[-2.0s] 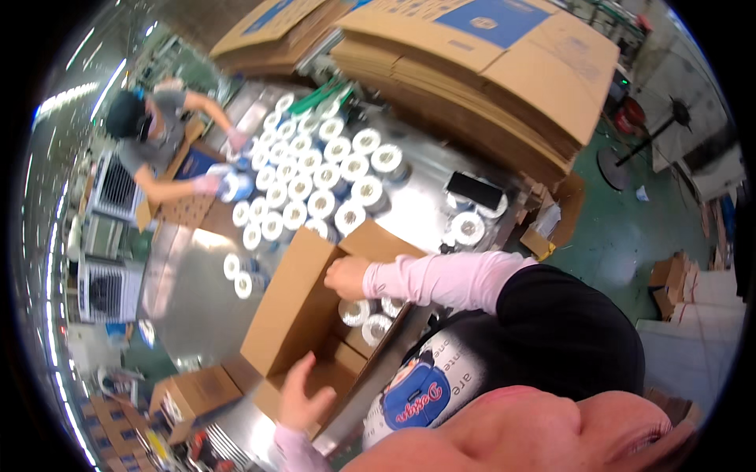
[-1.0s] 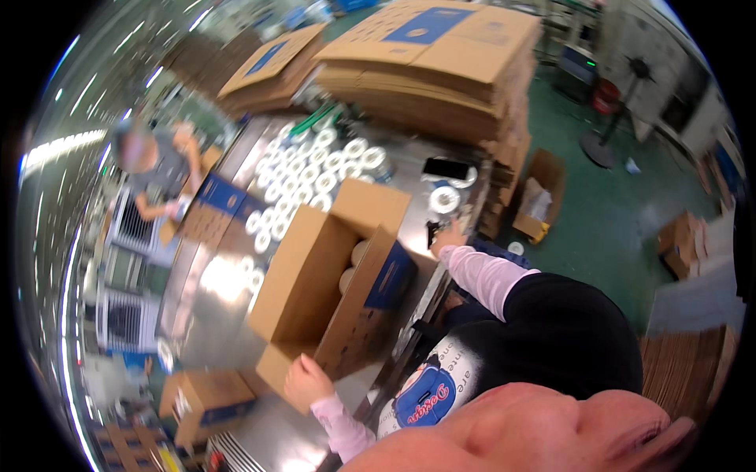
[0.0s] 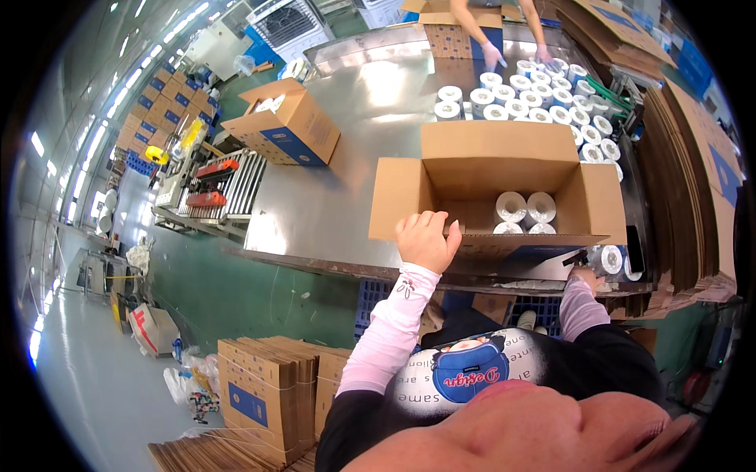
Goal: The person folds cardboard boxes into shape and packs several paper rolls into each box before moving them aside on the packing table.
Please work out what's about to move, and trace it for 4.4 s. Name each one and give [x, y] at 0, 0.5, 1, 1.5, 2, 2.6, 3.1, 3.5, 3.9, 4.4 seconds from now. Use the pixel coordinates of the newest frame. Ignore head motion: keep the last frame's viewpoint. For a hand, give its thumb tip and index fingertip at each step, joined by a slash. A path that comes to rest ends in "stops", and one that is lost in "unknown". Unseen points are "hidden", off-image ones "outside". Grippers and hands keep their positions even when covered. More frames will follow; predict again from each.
cardboard box with blue print: [501, 201] [501, 201] [501, 201] [501, 201] [501, 201] [516, 194] [524, 203] stops
pair of wrapped paper rolls: hidden hidden hidden hidden hidden hidden [552, 159] [544, 167] [496, 97] [479, 193]
pair of wrapped paper rolls: hidden hidden hidden hidden hidden hidden [586, 170] [582, 182] [610, 133] [512, 211]
left hand: [453, 223]/[446, 217] [455, 219]/[446, 214] [464, 207]/[452, 204] [457, 211]/[450, 206] [456, 213]/[448, 203] [495, 141]/[486, 128] [533, 176]/[536, 168] [548, 179]/[546, 166] [500, 93]/[503, 100] [482, 203]/[489, 192]
right hand: [576, 274]/[597, 264] [573, 273]/[583, 277] [593, 268]/[597, 274] [593, 271]/[597, 277] [590, 271]/[591, 272] [600, 268]/[600, 267] [591, 177]/[586, 165] [576, 188]/[576, 177] [613, 150]/[606, 151] [513, 221]/[501, 214]

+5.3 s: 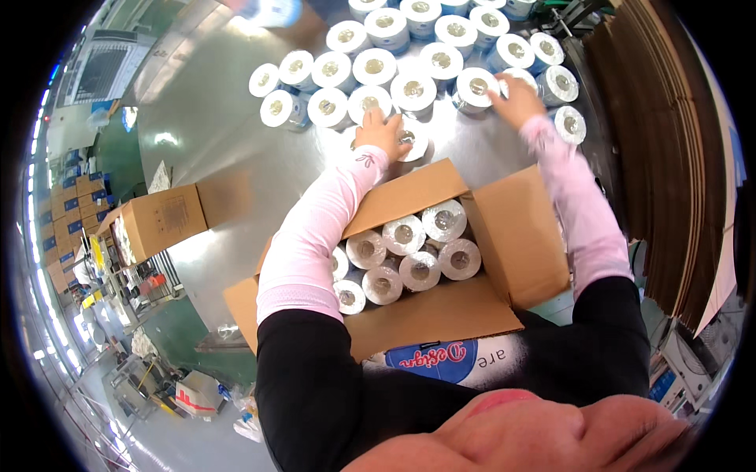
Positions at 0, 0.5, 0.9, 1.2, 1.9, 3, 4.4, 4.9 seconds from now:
pair of wrapped paper rolls: [387, 124] [374, 137] [261, 283] [323, 319] hidden [323, 330] stops
pair of wrapped paper rolls: [496, 91] [501, 121] [511, 91] [369, 293] [365, 277] stops
pair of wrapped paper rolls: hidden hidden hidden hidden [386, 81] [296, 157] [400, 253] [400, 253]
pair of wrapped paper rolls: hidden hidden hidden hidden [494, 50] [520, 68] [441, 228] [441, 228]
pair of wrapped paper rolls: hidden hidden hidden hidden hidden hidden [374, 98] [327, 117]
left hand: [407, 144]/[399, 117] [388, 142]/[374, 126] [271, 265]/[279, 227] [333, 321]/[334, 303] [387, 133]/[389, 98] [313, 180]/[307, 144] [386, 113]/[383, 92] [310, 135]/[311, 103]
right hand: [484, 99]/[493, 81] [492, 122]/[502, 110] [528, 125]/[503, 109] [379, 308]/[360, 295] [445, 129]/[435, 109] [515, 109]/[506, 99] [513, 89]/[512, 82] [529, 106]/[518, 96]

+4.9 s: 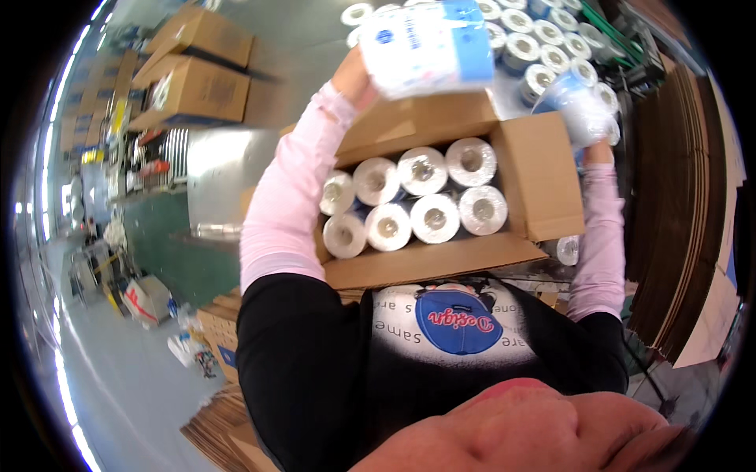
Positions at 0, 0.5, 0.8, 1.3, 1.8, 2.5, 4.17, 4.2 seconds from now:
cardboard box with blue print: [419, 195] [419, 195] [398, 195] [411, 193] [411, 193] [411, 193] [418, 207] [421, 202]
pair of wrapped paper rolls: [425, 47] [316, 226] [302, 200] [302, 200] [302, 200] [302, 200] hidden hidden
pair of wrapped paper rolls: [576, 109] [383, 203] [370, 209] [370, 209] [370, 209] [370, 209] hidden hidden
pair of wrapped paper rolls: hidden hidden hidden [529, 66] [507, 88] [438, 190] hidden hidden
pair of wrapped paper rolls: hidden [602, 142] [602, 142] [602, 142] [582, 148] [556, 173] hidden hidden
left hand: [404, 55]/[413, 37] [324, 233]/[330, 212] [341, 125]/[340, 105] [534, 80]/[536, 62] [512, 98]/[510, 84] [414, 198]/[423, 172] [354, 172]/[341, 145] [357, 169]/[346, 144]
right hand: [576, 128]/[569, 118] [371, 229]/[348, 209] [517, 139]/[518, 115] [601, 162]/[594, 139] [567, 152]/[571, 141] [564, 157]/[545, 134] [513, 219]/[511, 200] [516, 215]/[514, 194]

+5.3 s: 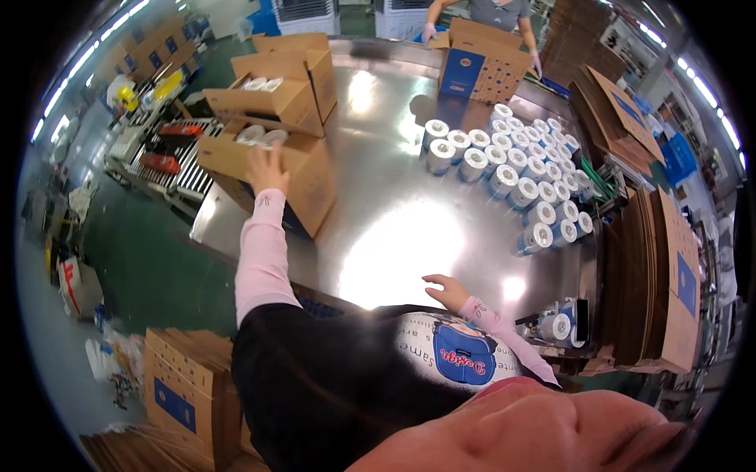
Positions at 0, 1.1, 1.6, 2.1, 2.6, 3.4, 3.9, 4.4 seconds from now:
cardboard box with blue print: [272, 175] [254, 152] stops
cardboard box with blue print: [683, 281] [669, 263] [547, 163] [453, 267] [462, 256] [495, 240] [486, 250] [514, 264]
left hand: [290, 173]/[275, 146] [391, 308]/[383, 301] [402, 255]/[398, 245] [356, 143]/[342, 142] [372, 168]/[330, 146] [468, 254]/[430, 240] [403, 160]/[390, 139] [410, 245]/[411, 248]
right hand: [424, 290]/[420, 278] [655, 312]/[657, 307] [632, 268]/[632, 249] [534, 312]/[504, 273] [556, 272]/[541, 221] [511, 251]/[509, 250] [514, 264]/[519, 230] [587, 266]/[591, 254]

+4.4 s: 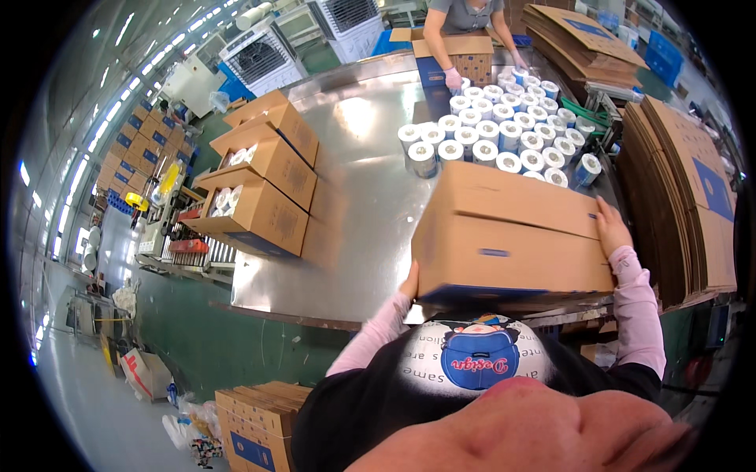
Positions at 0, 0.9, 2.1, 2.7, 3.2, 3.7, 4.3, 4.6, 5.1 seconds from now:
cardboard box with blue print: [514, 242] [433, 225] [457, 254] [466, 244] [466, 248] [467, 265] stops
left hand: [407, 256]/[414, 256] [518, 265]/[519, 244] [368, 233]/[374, 219] [396, 191]/[379, 195] [429, 234]/[419, 195] [434, 232]/[413, 227] [431, 232]/[417, 222] [432, 232]/[417, 222] [494, 242]/[499, 211]
right hand: [598, 217]/[600, 201] [510, 189]/[515, 163] [547, 212]/[546, 202] [518, 181]/[534, 179] [504, 205]/[509, 177] [501, 230]/[514, 221] [501, 228]/[510, 215] [501, 229]/[510, 216] [499, 221]/[502, 207]

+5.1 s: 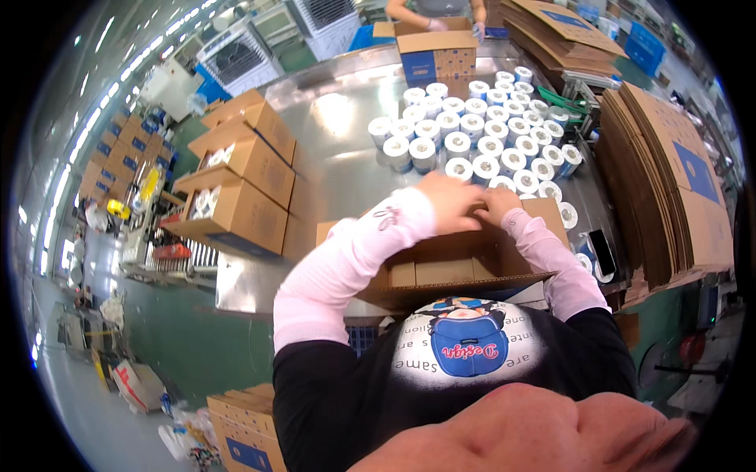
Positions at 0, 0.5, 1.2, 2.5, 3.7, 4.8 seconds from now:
pair of wrapped paper rolls: hidden hidden [471, 176] [445, 139] [485, 226] hidden
pair of wrapped paper rolls: hidden hidden [524, 195] [531, 171] [502, 253] [502, 253]
pair of wrapped paper rolls: hidden hidden hidden hidden [471, 169] [400, 254]
pair of wrapped paper rolls: hidden hidden hidden hidden [553, 176] [458, 254]
left hand: [467, 229]/[471, 199] [550, 286]/[563, 252] [434, 165]/[434, 147] [426, 142]/[425, 138] [475, 195]/[482, 196] [395, 256]/[403, 240]
right hand: [473, 210]/[475, 196] [481, 213]/[482, 198] [475, 217]/[481, 210] [543, 172]/[542, 169] [536, 196]/[531, 184] [457, 243]/[444, 243]

